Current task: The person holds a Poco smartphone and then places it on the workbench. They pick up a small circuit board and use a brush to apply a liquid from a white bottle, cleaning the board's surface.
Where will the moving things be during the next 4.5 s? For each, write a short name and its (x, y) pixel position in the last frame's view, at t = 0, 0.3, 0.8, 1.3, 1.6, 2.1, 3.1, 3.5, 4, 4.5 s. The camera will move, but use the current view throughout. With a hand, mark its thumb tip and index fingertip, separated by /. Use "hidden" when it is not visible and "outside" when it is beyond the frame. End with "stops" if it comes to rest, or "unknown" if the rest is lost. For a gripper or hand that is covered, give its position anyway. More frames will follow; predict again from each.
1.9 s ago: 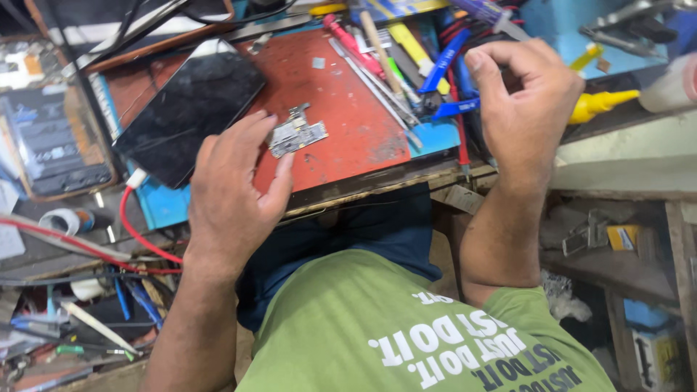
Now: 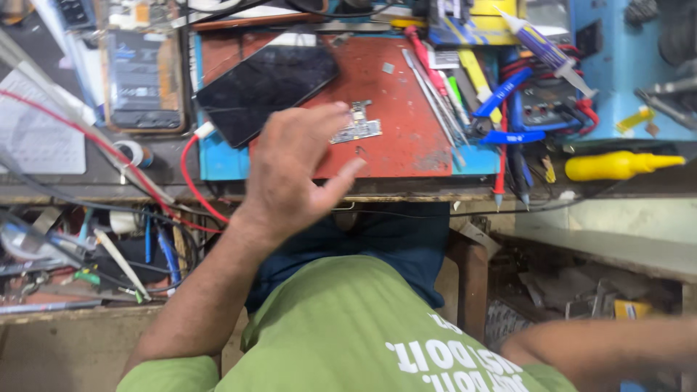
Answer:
white plastic bottle with red label: hidden (499, 250) (251, 176) (268, 131) (279, 126) (277, 120) (273, 120) outside outside (32, 138)
wooden-handled brush: hidden (627, 279) (448, 128) (428, 127) (430, 127) (426, 124) (428, 128) (415, 129) (407, 136) (406, 148)
left hand: (362, 169)/(350, 118) (412, 293)/(402, 202) (273, 206)/(218, 144) (249, 160)/(262, 102) (242, 154)/(268, 98) (234, 149)/(265, 100) (245, 160)/(250, 101) (135, 231)/outside outside (105, 194)/(27, 179)
right hand: (630, 182)/(689, 185) (448, 279)/(509, 213) (487, 108)/(436, 125) (389, 124)/(407, 111) (389, 122)/(406, 109) (392, 126)/(406, 113) (389, 123)/(404, 110) (379, 131)/(387, 126) (369, 139)/(381, 133) (366, 146)/(368, 135)

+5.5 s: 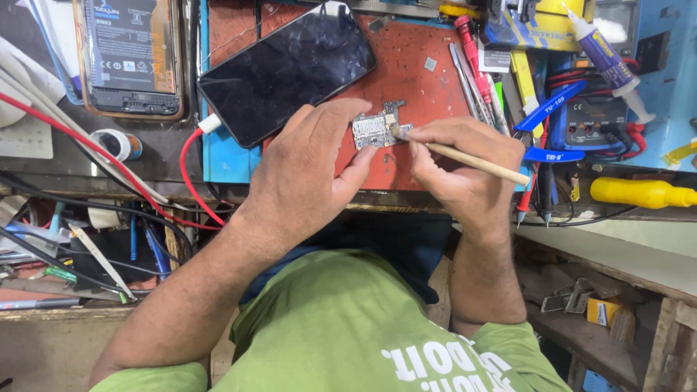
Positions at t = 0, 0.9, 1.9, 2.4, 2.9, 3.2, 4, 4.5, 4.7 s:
wooden-handled brush: (462, 157) (474, 155) (464, 153) (465, 147) (464, 130) (464, 125) (465, 135) (465, 140) (482, 142)
left hand: (370, 155)/(363, 107) (372, 153)/(362, 112) (369, 156)/(360, 118) (370, 157)/(362, 123) (372, 155)/(366, 119) (370, 156)/(364, 124) (370, 155)/(361, 128) stops

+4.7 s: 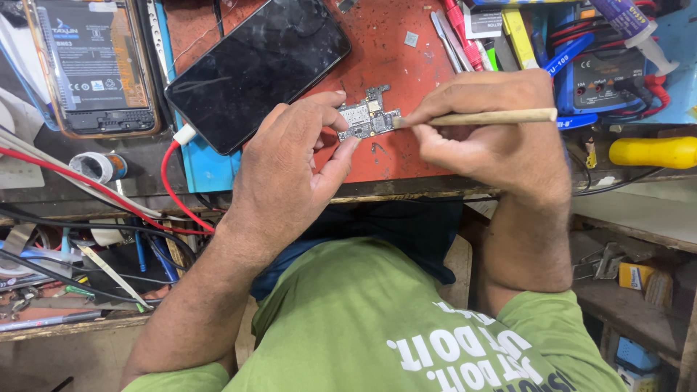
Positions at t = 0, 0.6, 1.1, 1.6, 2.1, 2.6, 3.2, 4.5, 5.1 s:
wooden-handled brush: (475, 119) (459, 125) (459, 124) (457, 128) (446, 138) (454, 165) (441, 164) (439, 155) (449, 153)
left hand: (351, 145)/(338, 119) (352, 149)/(339, 124) (351, 150)/(338, 123) (350, 151)/(337, 126) (351, 152)/(338, 128) (359, 150)/(346, 133) (358, 152)/(348, 139) stops
right hand: (408, 126)/(405, 116) (409, 128)/(402, 119) (403, 123)/(403, 115) (400, 128)/(402, 118) (401, 136)/(397, 121) (401, 149)/(409, 138) (403, 133)/(412, 122) (395, 129)/(402, 115) (394, 131)/(401, 118)

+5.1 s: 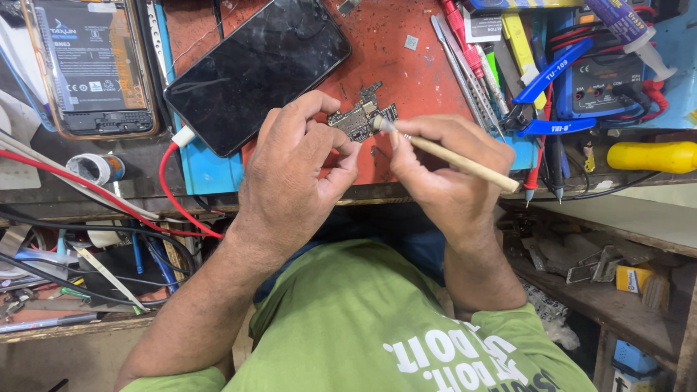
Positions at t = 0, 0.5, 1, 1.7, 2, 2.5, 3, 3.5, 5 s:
wooden-handled brush: (446, 156) (427, 166) (450, 155) (433, 169) (451, 149) (432, 163) (433, 176) (427, 173) (430, 163)
left hand: (353, 157)/(344, 145) (354, 157)/(343, 146) (351, 157)/(342, 146) (351, 158)/(341, 148) (352, 158)/(341, 148) (351, 160)/(342, 147) (353, 158)/(344, 151) (348, 160)/(339, 150) (345, 165)/(333, 158)
right hand: (392, 133)/(399, 121) (386, 143)/(397, 132) (399, 138)/(405, 126) (399, 135)/(404, 125) (398, 131)/(403, 122) (398, 132)/(403, 120) (389, 153)/(393, 141) (390, 150)/(395, 140) (385, 140)/(384, 131)

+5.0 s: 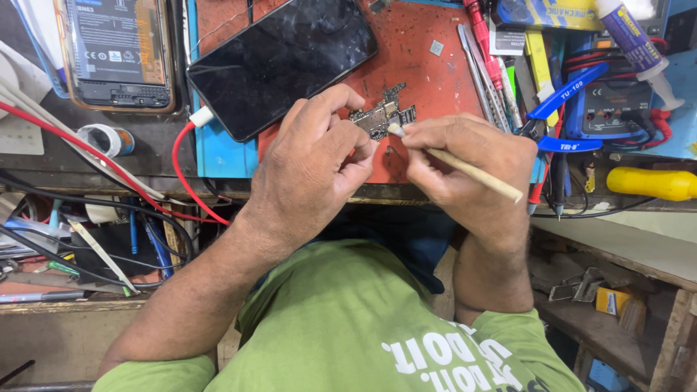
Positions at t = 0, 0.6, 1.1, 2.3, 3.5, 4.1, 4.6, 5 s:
wooden-handled brush: (455, 163) (458, 154) (466, 91) (471, 136) (468, 137) (456, 229) (452, 230) (471, 118)
left hand: (367, 159)/(359, 150) (368, 158)/(360, 152) (367, 159)/(360, 150) (369, 156)/(359, 144) (369, 152)/(354, 142) (396, 277)/(400, 269) (325, 254)/(342, 243) outside
right hand: (410, 137)/(413, 127) (412, 134)/(417, 126) (411, 116)/(428, 100) (412, 125)/(422, 115) (419, 120)/(428, 113) (439, 254)/(438, 238) (423, 247)/(427, 233) (425, 120)/(423, 116)

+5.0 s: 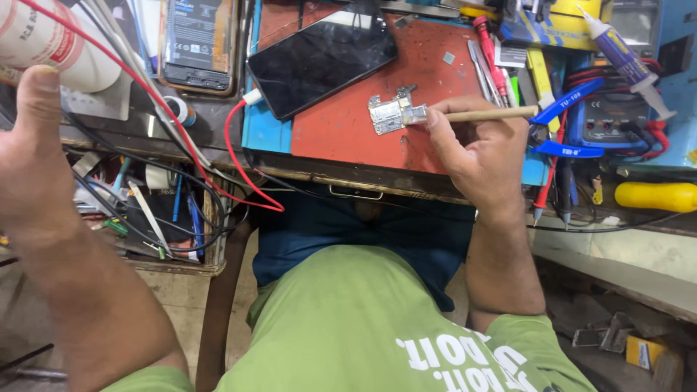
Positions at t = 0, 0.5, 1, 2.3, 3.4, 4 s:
white plastic bottle with red label: (49, 44) (58, 49) (72, 178) (324, 66) (324, 65) outside
wooden-handled brush: (474, 115) (481, 116) (469, 122) (494, 124) (494, 127) (488, 135)
left hand: (50, 76)/(31, 57) (63, 44)/(45, 27) (137, 184)/(74, 156) (314, 99)/(372, 74) (323, 106)/(370, 63) (102, 182)/outside
right hand: (436, 117)/(435, 115) (436, 114)/(437, 111) (438, 117)/(439, 112) (463, 119)/(458, 109) (455, 116)/(455, 110) (442, 123)/(446, 120)

